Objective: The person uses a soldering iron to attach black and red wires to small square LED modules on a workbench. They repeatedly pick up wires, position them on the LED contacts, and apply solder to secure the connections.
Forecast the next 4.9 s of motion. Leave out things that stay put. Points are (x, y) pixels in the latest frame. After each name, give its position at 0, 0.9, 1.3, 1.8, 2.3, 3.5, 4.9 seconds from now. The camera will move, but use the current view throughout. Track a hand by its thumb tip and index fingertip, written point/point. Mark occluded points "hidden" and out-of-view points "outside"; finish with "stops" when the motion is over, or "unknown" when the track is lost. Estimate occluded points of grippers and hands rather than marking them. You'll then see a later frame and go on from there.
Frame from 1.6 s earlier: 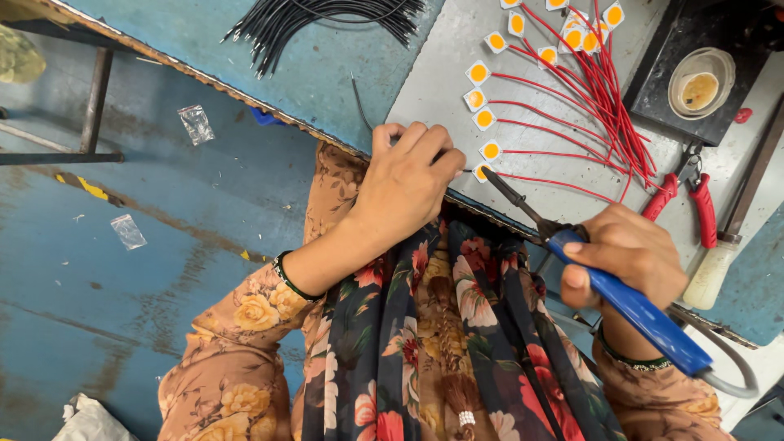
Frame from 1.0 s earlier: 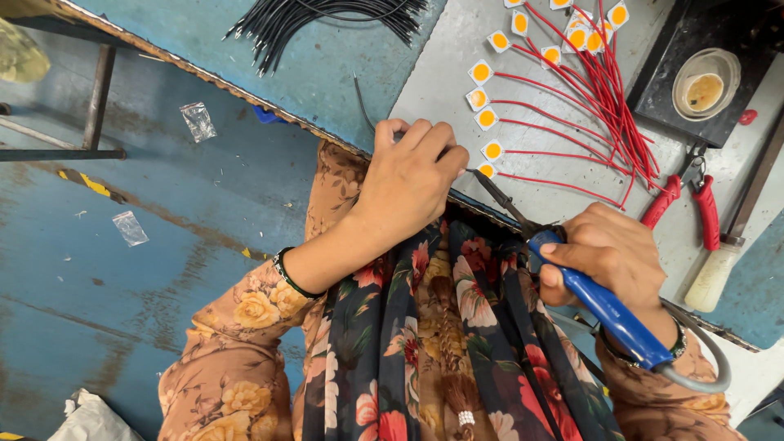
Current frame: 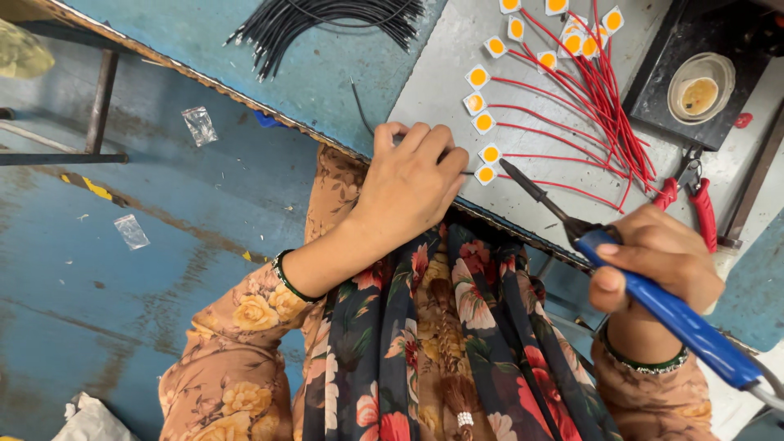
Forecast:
blue soldering iron: (625, 269) (688, 255) (655, 264) (611, 259) (598, 257) (606, 248) (582, 248)
black wire: (396, 147) (430, 165) stops
black wire: hidden hidden (437, 132) (434, 132) (424, 133) (406, 138) (396, 147)
left hand: (462, 180)/(460, 164) (413, 28)/(406, 26) (472, 164)/(472, 154) (471, 165)/(470, 159) (470, 166)/(469, 160) (470, 162)/(462, 158) (466, 160)/(467, 148)
right hand: (605, 266)/(625, 246) (702, 277)/(711, 245) (646, 267)/(667, 247) (576, 249)/(601, 235) (565, 246)/(589, 235) (570, 238)/(591, 227) (554, 234)/(572, 225)

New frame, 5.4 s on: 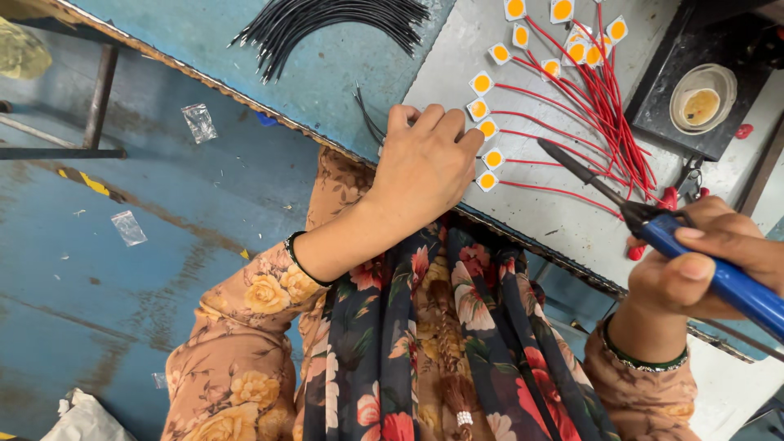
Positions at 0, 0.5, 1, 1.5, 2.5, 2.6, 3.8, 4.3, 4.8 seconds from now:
blue soldering iron: (680, 245) (694, 248) (707, 247) (692, 242) (626, 234) (619, 230) (593, 212) (600, 207) (582, 211)
black wire: (404, 147) (409, 153) (434, 157) stops
black wire: hidden hidden hidden (429, 98) (414, 103) (414, 102) (399, 110) (391, 116) (386, 118)
left hand: (467, 161)/(470, 146) (473, 173)/(459, 150) (387, 14)/(381, 7) (454, 111)/(459, 97) (453, 142)/(461, 129) (455, 143)/(463, 128) (454, 140)/(458, 129) stops
right hand: (704, 258)/(711, 235) (728, 271)/(731, 248) (747, 264)/(736, 247) (731, 272)/(730, 239) (599, 233)/(616, 215) (590, 228)/(608, 212) (558, 193)/(580, 185) (569, 195)/(595, 181) (545, 187)/(567, 180)

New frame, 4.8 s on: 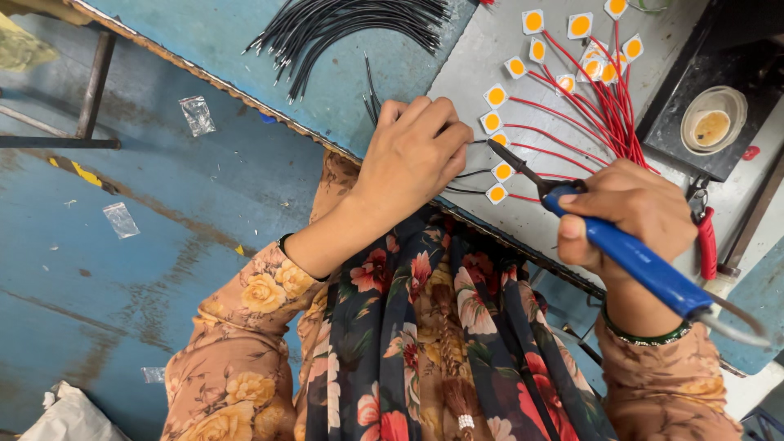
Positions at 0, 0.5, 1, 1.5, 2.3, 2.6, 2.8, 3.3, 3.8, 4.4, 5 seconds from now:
blue soldering iron: (594, 225) (631, 244) (662, 239) (698, 240) (684, 226) (669, 220) (651, 221) (632, 214) (625, 209) (600, 214) (614, 211)
black wire: (410, 131) (408, 132) (412, 135) (449, 155) stops
black wire: hidden hidden hidden hidden (447, 6) (409, 85) (411, 88) (417, 88) (413, 89) (407, 91) (407, 92)
left hand: (464, 149)/(465, 139) (465, 148)/(464, 139) (467, 157)/(467, 142) (415, 26)/(406, 22) (456, 50)/(465, 38) (468, 127)/(467, 116) (469, 126)/(472, 116) (472, 129)/(477, 120) (468, 129)/(476, 120) stops
right hand: (558, 200)/(580, 194) (591, 231)/(613, 210) (649, 243)/(674, 215) (718, 249)/(718, 231) (702, 237)/(708, 215) (683, 230)/(696, 207) (635, 223)/(654, 196) (603, 205)/(627, 185) (594, 201)/(615, 184) (556, 192)/(583, 186) (583, 200)/(608, 182)

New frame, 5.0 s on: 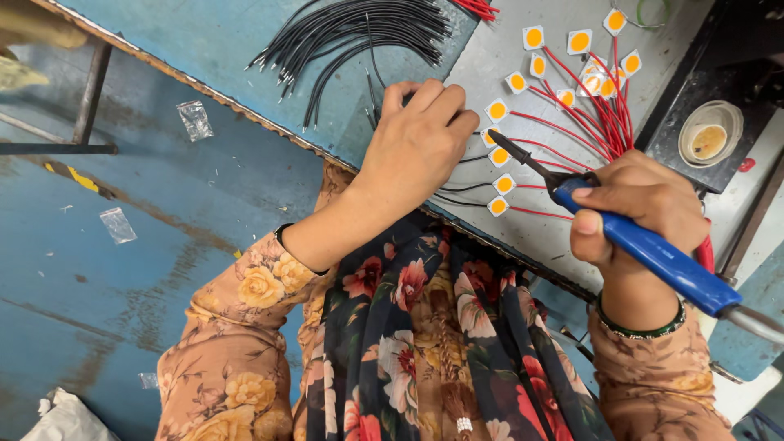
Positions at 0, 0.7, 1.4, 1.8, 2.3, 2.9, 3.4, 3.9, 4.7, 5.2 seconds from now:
blue soldering iron: (608, 219) (554, 206) (692, 233) (695, 221) (704, 199) (703, 218) (658, 202) (621, 183) (614, 182) (599, 186)
black wire: (404, 103) (397, 111) (397, 112) (430, 155) stops
black wire: hidden hidden hidden hidden hidden (391, 33) (405, 75) stops
left hand: (463, 134)/(469, 124) (462, 133)/(466, 126) (461, 132)/(465, 124) (420, 88)/(422, 60) (418, 13)/(410, 0) (443, 56)/(449, 39) (456, 110)/(465, 104) (454, 110)/(463, 107) (451, 110)/(462, 104) (448, 110)/(464, 100)
right hand: (577, 208)/(601, 191) (518, 186)/(535, 186) (706, 236)/(718, 218) (724, 232)/(722, 217) (731, 234)/(723, 210) (740, 236)/(740, 213) (637, 188)/(654, 169) (590, 166)/(611, 157) (583, 168)/(602, 154) (562, 169)/(585, 161)

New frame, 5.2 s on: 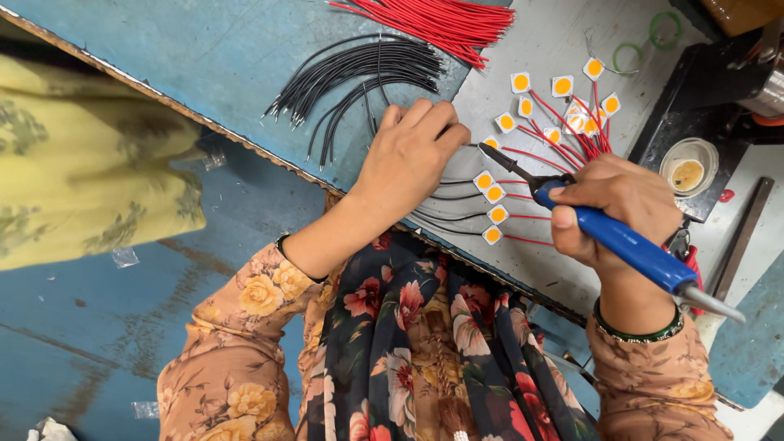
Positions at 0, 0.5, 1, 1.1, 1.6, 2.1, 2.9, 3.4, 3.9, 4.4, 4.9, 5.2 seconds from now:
blue soldering iron: (582, 214) (593, 208) (557, 226) (566, 224) (584, 223) (575, 205) (643, 222) (709, 254) (721, 252) (711, 237) (666, 215) (650, 211)
black wire: (404, 118) (403, 120) (404, 123) (404, 122) (405, 122) (405, 122) (407, 121) (467, 159) stops
black wire: hidden hidden hidden hidden hidden hidden hidden hidden (426, 6) (447, 91) (441, 98) (439, 98)
square LED module with red wire: (490, 146) (490, 146) (490, 146) (490, 146) (490, 146) (490, 146) (491, 149) (499, 173) stops
left hand: (447, 148)/(462, 139) (449, 147)/(461, 138) (449, 148)/(462, 139) (449, 148)/(462, 139) (448, 148)/(463, 139) (452, 146)/(463, 139) (452, 147)/(464, 140) (438, 124)/(444, 103) (445, 14)/(439, 6) (492, 120)/(506, 112) (483, 126)/(496, 111) (482, 125)/(494, 110)
right hand: (548, 199)/(569, 192) (567, 192)/(585, 183) (535, 211)/(551, 206) (540, 210)/(557, 204) (556, 206)/(579, 199) (544, 189)/(564, 189) (624, 209)/(647, 192) (766, 284)/(733, 259) (780, 289)/(757, 259) (767, 256)/(752, 236) (641, 203)/(653, 189) (615, 193)/(641, 182)

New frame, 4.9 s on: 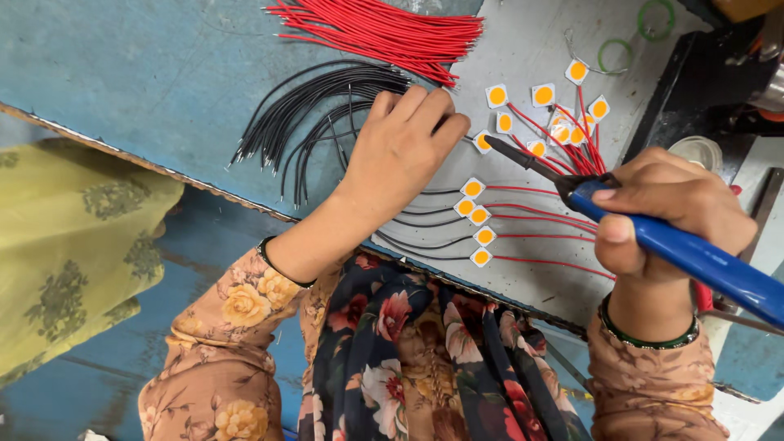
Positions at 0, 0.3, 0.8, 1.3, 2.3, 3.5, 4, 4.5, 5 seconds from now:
blue soldering iron: (631, 220) (614, 218) (604, 213) (604, 211) (595, 217) (596, 215) (571, 206) (608, 209) outside
black wire: (399, 116) (398, 116) (398, 114) (398, 115) (392, 114) (390, 113) (392, 112) (393, 112) (385, 124)
left hand: (446, 139)/(457, 123) (445, 138)/(455, 122) (445, 135)/(453, 120) (445, 136)/(452, 121) (445, 138)/(448, 128) (445, 136)/(447, 127) (447, 134)/(448, 125) (447, 132)/(448, 124) (427, 146)/(434, 130)
right hand: (602, 212)/(618, 192) (575, 203)/(605, 187) (560, 199)/(589, 180) (563, 198)/(589, 181) (549, 201)/(572, 181) (545, 191)/(572, 174) (525, 181)/(553, 174) (581, 186)/(594, 171) outside/(783, 265)

